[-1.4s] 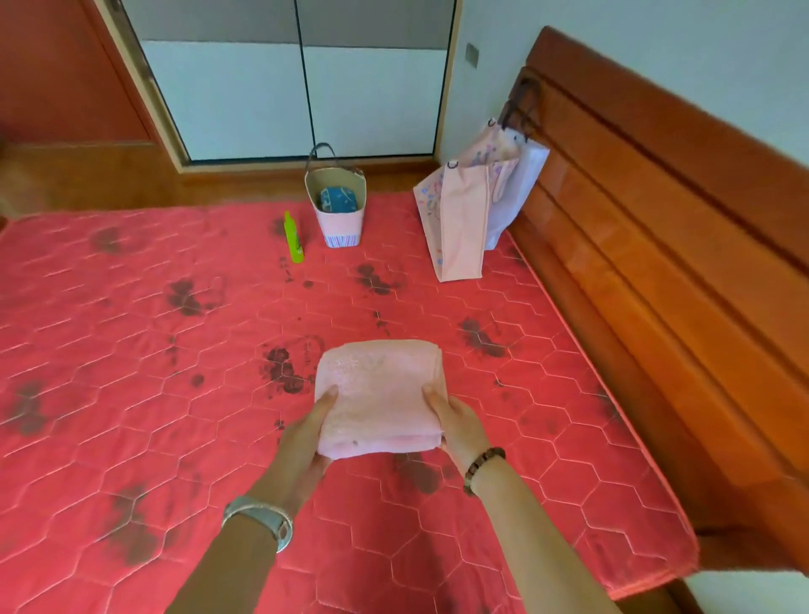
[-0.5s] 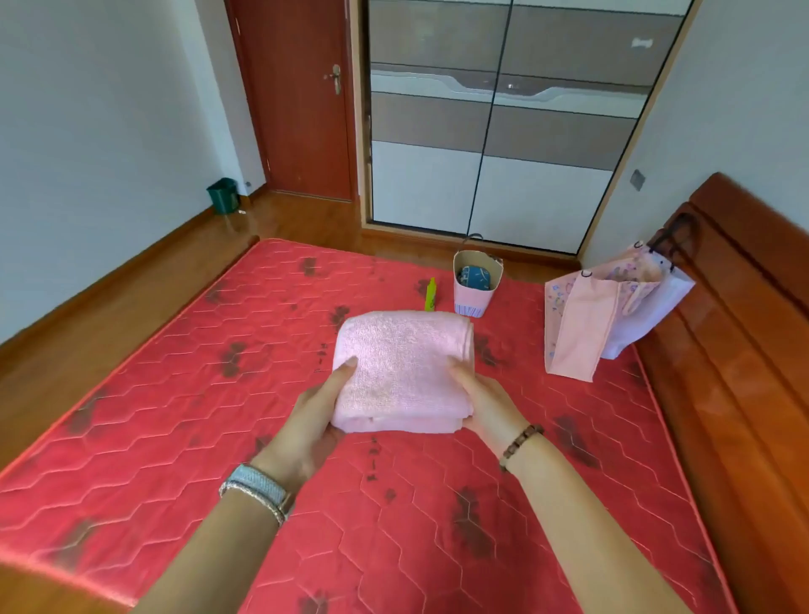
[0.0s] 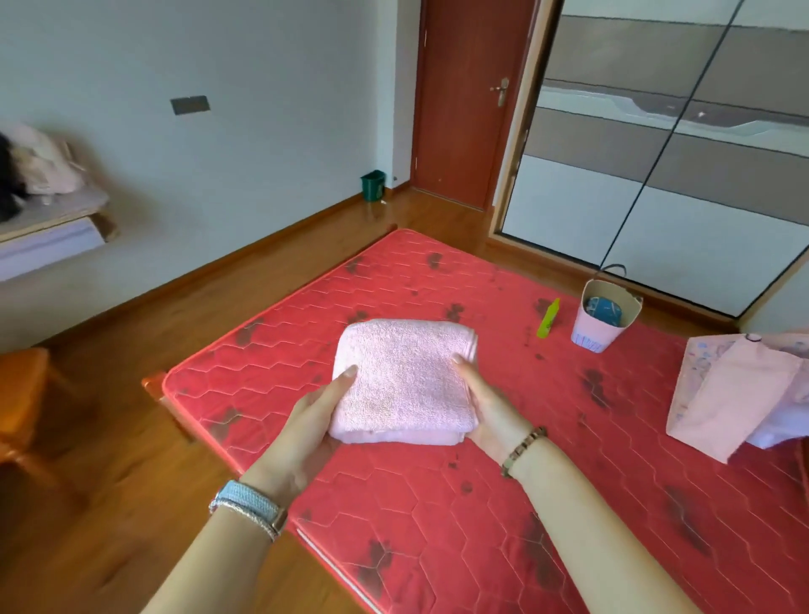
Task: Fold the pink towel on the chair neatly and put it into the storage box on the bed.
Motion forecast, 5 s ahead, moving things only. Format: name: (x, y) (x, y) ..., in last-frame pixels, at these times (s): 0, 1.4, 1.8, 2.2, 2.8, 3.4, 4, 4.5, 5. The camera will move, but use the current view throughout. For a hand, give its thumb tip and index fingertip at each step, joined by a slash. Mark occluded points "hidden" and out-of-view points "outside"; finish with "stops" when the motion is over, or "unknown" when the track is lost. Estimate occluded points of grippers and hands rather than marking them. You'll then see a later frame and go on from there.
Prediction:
folded pink towel: (404, 381) outside outside outside outside (50, 179) (116, 148) (168, 137) (238, 128)
left hand: (356, 371)/(374, 384) outside outside outside outside (14, 160)/(31, 173) (98, 132)/(100, 140) (154, 122)/(159, 133) (229, 118)/(231, 127)
right hand: (449, 360)/(432, 362) outside outside outside outside/(21, 217) (74, 170)/(86, 187) (135, 143)/(140, 158) (182, 133)/(184, 148) (247, 122)/(250, 135)

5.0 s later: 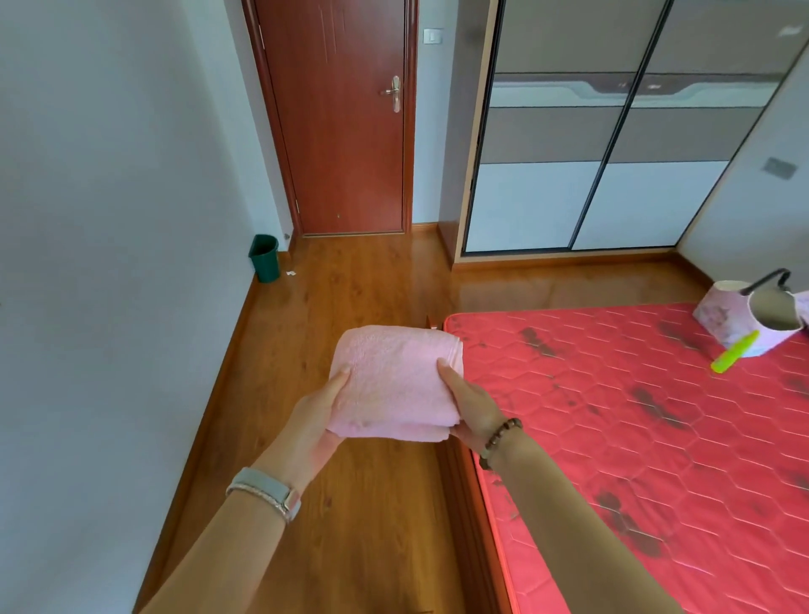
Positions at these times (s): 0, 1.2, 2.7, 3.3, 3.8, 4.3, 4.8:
folded pink towel: (394, 382) (377, 196) (466, 125) (526, 117) (581, 112) (629, 114) (671, 126)
left hand: (350, 370)/(362, 387) (355, 181)/(359, 189) (457, 111)/(460, 124) (518, 100)/(524, 113) (574, 98)/(580, 109) (625, 101)/(629, 110) (669, 112)/(673, 124)
right hand: (436, 361)/(418, 377) (401, 187)/(396, 206) (482, 121)/(477, 134) (540, 114)/(536, 129) (596, 110)/(588, 121) (643, 115)/(633, 124) (680, 129)/(671, 137)

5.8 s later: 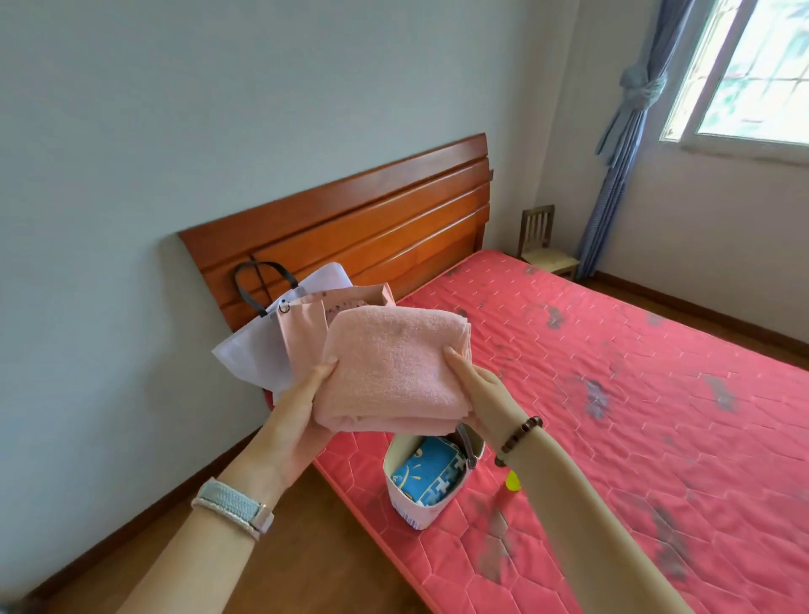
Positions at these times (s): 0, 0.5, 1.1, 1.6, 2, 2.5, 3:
folded pink towel: (394, 368) (380, 351) (416, 427) (419, 461) (425, 462) (429, 456) (429, 464)
left hand: (340, 357)/(359, 358) (344, 329)/(362, 330) (395, 410)/(399, 416) (403, 442)/(406, 450) (407, 451)/(411, 442) (410, 449)/(417, 432) (421, 469)/(434, 443)
right hand: (439, 347)/(427, 373) (419, 350)/(410, 365) (443, 433)/(434, 443) (438, 473)/(432, 475) (441, 472)/(454, 473) (441, 469)/(465, 454) (430, 477)/(449, 463)

